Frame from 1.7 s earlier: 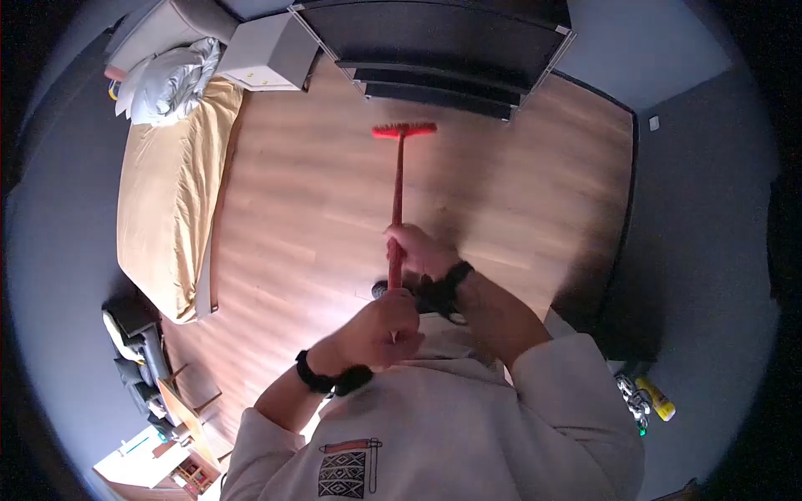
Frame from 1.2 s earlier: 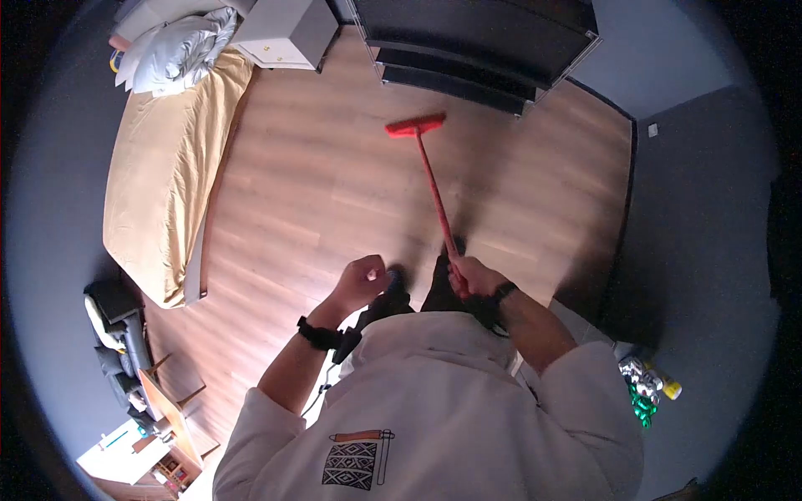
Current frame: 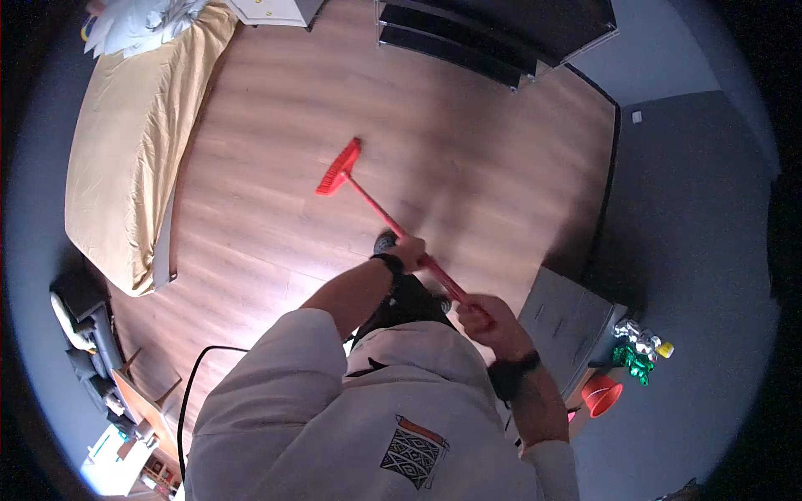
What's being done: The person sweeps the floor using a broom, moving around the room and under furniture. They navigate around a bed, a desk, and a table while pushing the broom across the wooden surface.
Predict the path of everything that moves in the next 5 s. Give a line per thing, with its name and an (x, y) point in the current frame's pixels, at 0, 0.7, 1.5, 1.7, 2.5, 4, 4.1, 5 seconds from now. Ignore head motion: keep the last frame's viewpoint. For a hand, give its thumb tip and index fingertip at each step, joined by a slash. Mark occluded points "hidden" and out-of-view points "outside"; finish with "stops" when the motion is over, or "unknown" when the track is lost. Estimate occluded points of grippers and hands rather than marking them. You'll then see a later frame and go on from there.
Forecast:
red broom: (395, 227) (481, 221) (496, 353) (518, 330) (524, 414) (517, 432) (511, 423) (395, 405)
left hand: (419, 268)/(413, 259) (495, 264)/(486, 261) (489, 362)/(481, 364) (508, 340)/(500, 339) (501, 411)/(498, 411) (499, 436)/(499, 435) (486, 433)/(493, 426) (364, 453)/(364, 454)
right hand: (468, 296)/(457, 298) (511, 331)/(500, 318) (502, 442)/(499, 440) (509, 410)/(505, 408) (510, 459)/(512, 461) (495, 432)/(485, 435) (495, 417)/(484, 420) (373, 401)/(375, 399)

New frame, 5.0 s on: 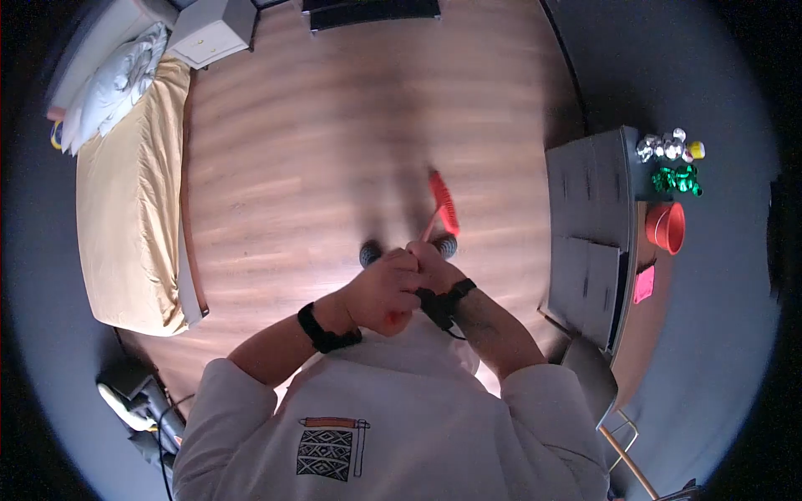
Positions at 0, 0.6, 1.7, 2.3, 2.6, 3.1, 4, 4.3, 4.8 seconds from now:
red broom: (426, 235) (358, 209) (385, 315) (318, 395) (258, 387) (267, 321) (392, 403) (317, 395) (284, 394)
left hand: (410, 308)/(408, 304) (374, 317)/(364, 315) (416, 398)/(407, 399) (370, 464)/(357, 466) (335, 456)/(326, 454) (292, 403)/(290, 402) (348, 397)/(349, 393) (343, 386)/(348, 386) (318, 379)/(318, 380)
right hand: (409, 265)/(411, 264) (370, 224)/(373, 228) (385, 315)/(393, 323) (334, 385)/(344, 390) (291, 385)/(296, 387) (315, 338)/(330, 331) (438, 465)/(450, 464) (385, 461)/(391, 457) (307, 435)/(311, 435)

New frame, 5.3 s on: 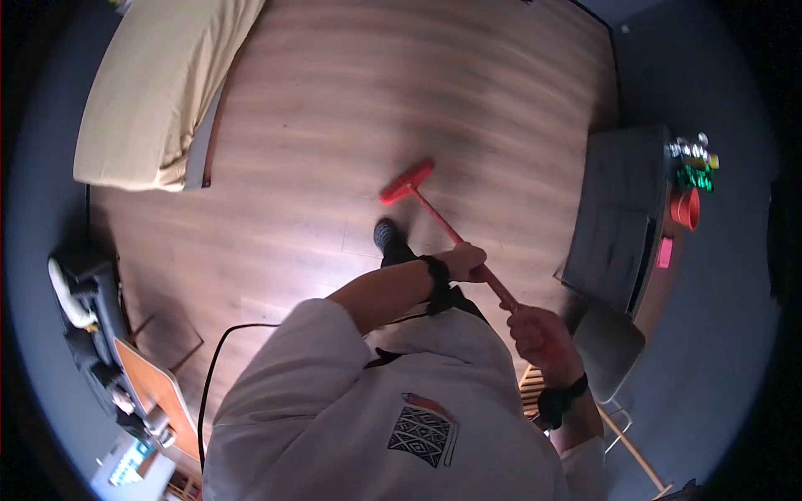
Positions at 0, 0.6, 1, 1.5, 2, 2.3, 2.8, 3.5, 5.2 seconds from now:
red broom: (451, 233) (499, 238) (566, 320) (580, 289) (612, 331) (615, 291) (605, 322) (626, 348) (560, 376)
left hand: (487, 256)/(484, 261) (492, 262)/(484, 269) (541, 325)/(538, 324) (564, 305)/(558, 307) (595, 338)/(592, 342) (597, 309)/(593, 309) (584, 344)/(585, 342) (607, 357)/(616, 353) (537, 433)/(540, 434)
right hand: (518, 313)/(510, 306) (531, 303)/(528, 305) (584, 372)/(588, 375) (576, 333)/(578, 341) (607, 371)/(610, 378) (602, 317)/(602, 323) (597, 338)/(597, 344) (619, 353)/(618, 353) (527, 350)/(528, 349)

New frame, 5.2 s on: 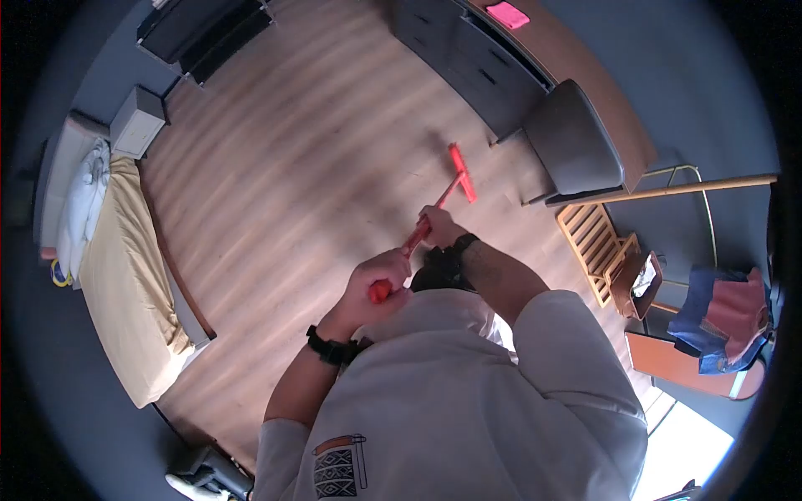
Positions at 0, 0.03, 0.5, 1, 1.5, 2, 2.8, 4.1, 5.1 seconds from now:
red broom: (435, 209) (443, 208) (474, 203) (409, 245) (376, 250) (364, 370) (313, 367) (438, 310) (315, 457)
left hand: (410, 293)/(398, 290) (420, 287)/(409, 283) (469, 258)/(463, 255) (442, 327)/(428, 337) (426, 333)/(417, 340) (404, 447)/(393, 450) (369, 413)/(365, 414) (476, 377)/(468, 384) (315, 464)/(317, 463)
right hand: (416, 224)/(419, 222) (424, 225)/(426, 223) (443, 232)/(445, 232) (394, 273)/(395, 272) (383, 273)/(381, 271) (390, 367)/(391, 366) (336, 359)/(339, 355) (433, 304)/(439, 311) (334, 470)/(330, 464)

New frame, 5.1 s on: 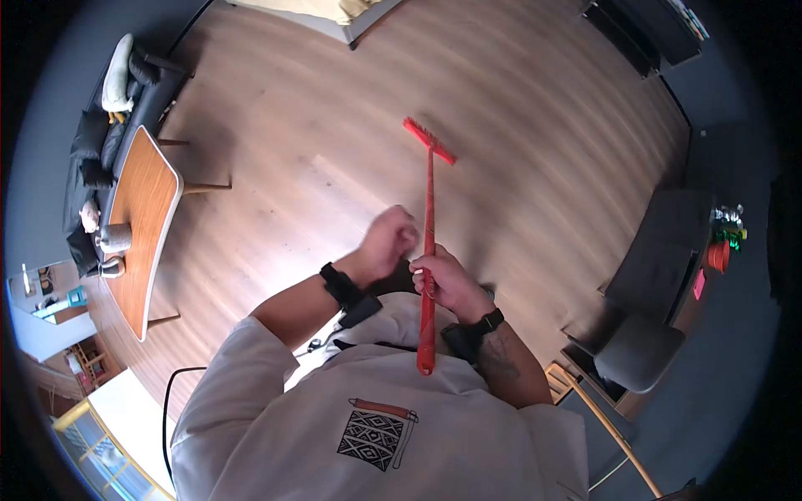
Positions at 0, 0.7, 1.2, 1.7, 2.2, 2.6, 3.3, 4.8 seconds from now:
red broom: (430, 225) (320, 215) (435, 275) (513, 376) (547, 371) (520, 405) (466, 398) (514, 454)
left hand: (412, 228)/(412, 230) (343, 220)/(342, 223) (453, 296)/(447, 299) (498, 396)/(498, 392) (530, 395)/(528, 371) (501, 419)/(497, 408) (451, 405)/(449, 402) (495, 455)/(495, 454)
right hand: (418, 262)/(420, 251) (349, 256)/(350, 257) (489, 344)/(482, 339) (528, 446)/(523, 440) (525, 426)/(521, 424) (506, 454)/(507, 458) (435, 456)/(438, 459) outside

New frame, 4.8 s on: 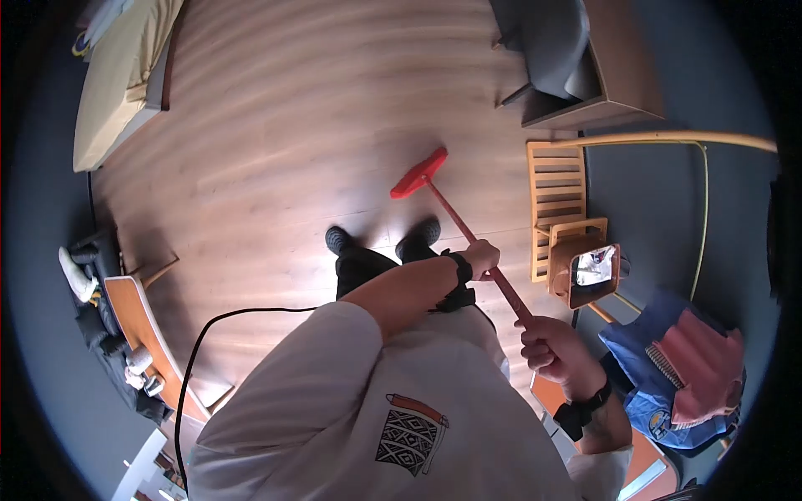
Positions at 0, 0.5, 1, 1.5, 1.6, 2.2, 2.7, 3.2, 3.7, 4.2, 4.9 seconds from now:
red broom: (472, 240) (473, 201) (525, 278) (514, 168) (510, 176) (549, 215) (536, 249) (571, 316) (582, 333) (519, 294) (323, 305)
left hand: (485, 271)/(485, 270) (482, 239)/(472, 220) (523, 311)/(510, 309) (507, 200)/(500, 196) (502, 212)/(493, 206) (534, 263)/(522, 260) (505, 284)/(494, 281) (534, 334)/(527, 331) (556, 335)/(540, 341) (501, 341)/(482, 338) (275, 396)/(268, 397)
right hand: (526, 335)/(524, 325) (502, 297)/(501, 288) (542, 377)/(541, 364) (525, 252)/(527, 250) (524, 263)/(527, 263) (546, 317)/(543, 299) (535, 328)/(537, 322) (555, 359)/(544, 363) (553, 322)/(545, 318) (483, 276)/(481, 280) (314, 302)/(315, 302)

